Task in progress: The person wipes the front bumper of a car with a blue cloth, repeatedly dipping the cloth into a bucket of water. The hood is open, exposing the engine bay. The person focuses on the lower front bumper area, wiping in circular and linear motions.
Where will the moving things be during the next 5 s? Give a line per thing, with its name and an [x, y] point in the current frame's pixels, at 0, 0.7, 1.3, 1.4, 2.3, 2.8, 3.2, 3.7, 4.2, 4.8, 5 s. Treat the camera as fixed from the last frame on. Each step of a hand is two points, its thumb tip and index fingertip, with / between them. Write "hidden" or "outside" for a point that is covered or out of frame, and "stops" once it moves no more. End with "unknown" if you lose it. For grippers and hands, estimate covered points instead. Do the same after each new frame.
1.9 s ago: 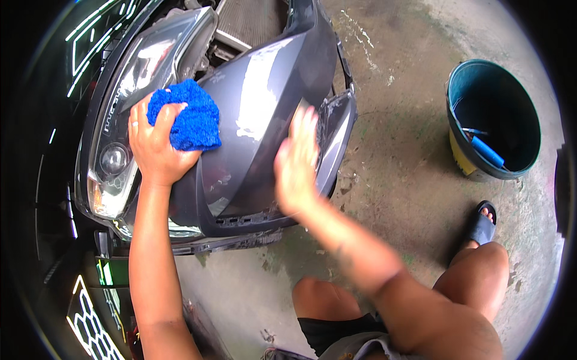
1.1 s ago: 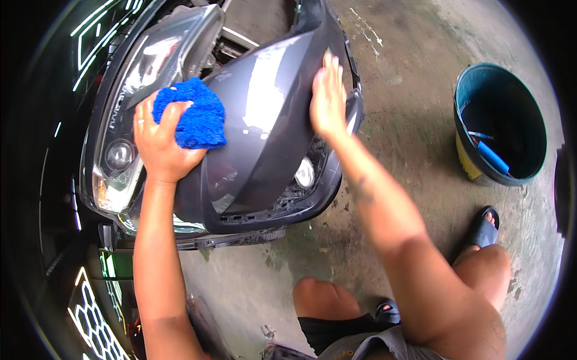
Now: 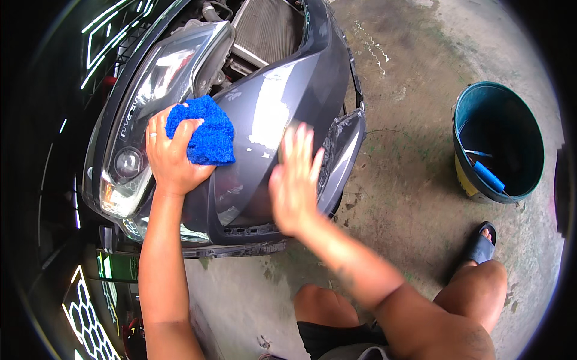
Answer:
blue microfiber cloth: [205, 130] [204, 132] [203, 133] [206, 130] [207, 131] [207, 130] [204, 129] [238, 91] [258, 84] [264, 82] [266, 80]
small gray sandpaper piece: [296, 127] [314, 72] [300, 106] [325, 53] [328, 45] [339, 74] [340, 92] [340, 112] [340, 130] hidden hidden
left hand: [213, 144]/[197, 120] [215, 147]/[198, 123] [215, 149]/[198, 124] [216, 145]/[199, 120] [217, 145]/[200, 119] [216, 147]/[200, 118] [210, 142]/[198, 116] [244, 105]/[233, 80] [270, 99]/[255, 77] [273, 98]/[260, 74] [274, 95]/[261, 72]
right hand: [276, 163]/[294, 127] [300, 100]/[317, 76] [288, 129]/[307, 96] [305, 83]/[322, 61] [316, 68]/[328, 52] [326, 90]/[341, 74] [357, 74]/[361, 67] [375, 135]/[373, 127] [324, 148]/[341, 127] [337, 136]/[352, 117] [344, 130]/[358, 109]

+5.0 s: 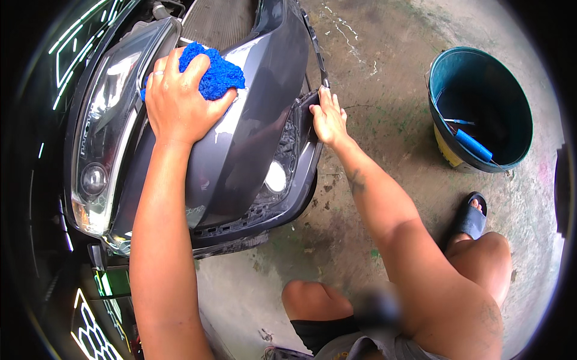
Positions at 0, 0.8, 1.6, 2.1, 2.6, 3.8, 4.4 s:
small gray sandpaper piece: hidden [309, 152] [331, 134] [346, 122] [299, 148] [311, 97] [311, 95]
right hand: [308, 113]/[321, 90] [296, 177]/[302, 149] [300, 163]/[309, 137] [333, 119]/[352, 104] [286, 166]/[303, 146] [299, 115]/[315, 103] [297, 112]/[314, 99]

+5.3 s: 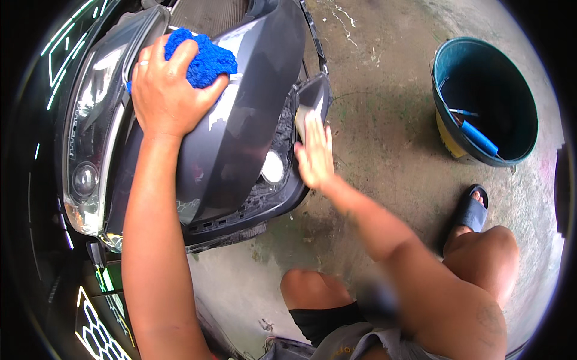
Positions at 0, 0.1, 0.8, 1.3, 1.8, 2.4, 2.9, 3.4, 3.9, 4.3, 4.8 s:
small gray sandpaper piece: [305, 120] [304, 120] [311, 106] [300, 117] [307, 95] [309, 106] [311, 115] [323, 107] [322, 63] [302, 83] [316, 73]
right hand: [300, 138]/[314, 109] [301, 139]/[315, 109] [304, 130]/[316, 107] [292, 149]/[307, 115] [301, 107]/[311, 91] [305, 83]/[319, 72] [309, 131]/[321, 105] [316, 131]/[329, 105] [323, 76]/[332, 65] [293, 100]/[312, 85] [303, 88]/[319, 78]

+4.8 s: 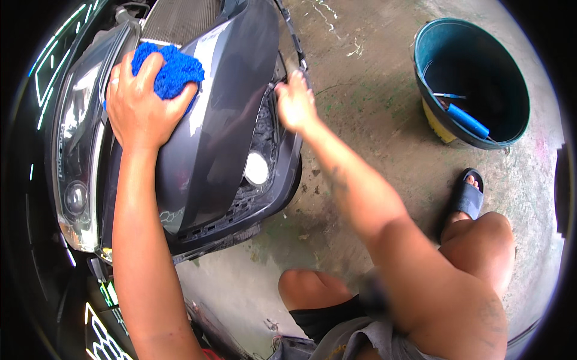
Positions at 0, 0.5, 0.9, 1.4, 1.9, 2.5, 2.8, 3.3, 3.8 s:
blue microfiber cloth: [171, 71] [172, 69] [175, 72] [187, 81] [191, 103] [196, 95] [185, 85] [177, 98] [144, 161]
small gray sandpaper piece: [292, 70] [293, 102] [294, 139] [295, 184] [291, 168] [284, 186] [286, 184] [289, 136] [290, 149]
left hand: [183, 80]/[163, 58] [184, 78]/[163, 56] [180, 80]/[160, 61] [184, 79]/[163, 61] [182, 78]/[159, 59] [183, 81]/[162, 63] [184, 83]/[163, 63] [174, 108]/[168, 87] [163, 161]/[149, 167]
right hand: [280, 87]/[296, 74] [291, 126]/[302, 100] [308, 93]/[319, 76] [289, 209]/[281, 184] [300, 204]/[280, 181] [299, 209]/[277, 186] [296, 210]/[276, 188] [294, 163]/[285, 140] [289, 182]/[285, 156]

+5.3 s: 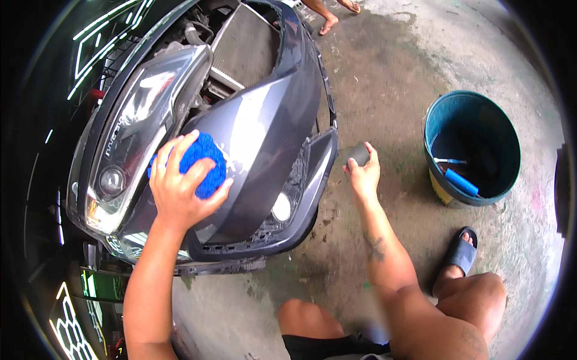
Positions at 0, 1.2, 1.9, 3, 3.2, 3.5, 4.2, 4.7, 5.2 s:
blue microfiber cloth: [200, 164] [202, 149] [200, 150] [201, 149] [202, 149] [203, 147] [202, 148] stops
small gray sandpaper piece: [357, 155] [307, 182] [336, 121] [308, 160] [323, 135] [322, 135] [318, 149] [316, 158] [315, 167]
left hand: [219, 176]/[208, 168] [212, 160]/[203, 154] stops
right hand: [350, 157]/[364, 147] [297, 191]/[314, 173] [329, 135]/[340, 123] [301, 173]/[313, 159] [308, 149]/[325, 141] [308, 148]/[324, 139] [329, 132]/[339, 125] [304, 177]/[322, 159] [334, 128]/[347, 117]

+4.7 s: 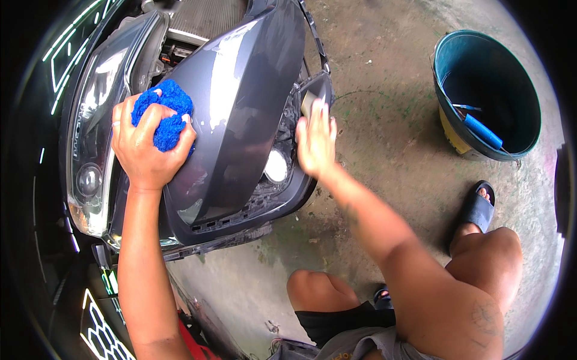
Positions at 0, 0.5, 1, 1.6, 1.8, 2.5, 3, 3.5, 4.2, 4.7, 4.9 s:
small gray sandpaper piece: [310, 105] [310, 116] [310, 125] hidden hidden hidden hidden hidden [324, 83] [302, 96] [323, 76]
right hand: [298, 127]/[318, 105] [327, 69]/[342, 58] [303, 143]/[311, 120] [311, 126]/[319, 102] [310, 115]/[320, 93] [313, 103]/[324, 82] [307, 123]/[319, 99] [299, 162]/[308, 133] [308, 103]/[321, 87] [295, 106]/[308, 90] [308, 88]/[321, 78]

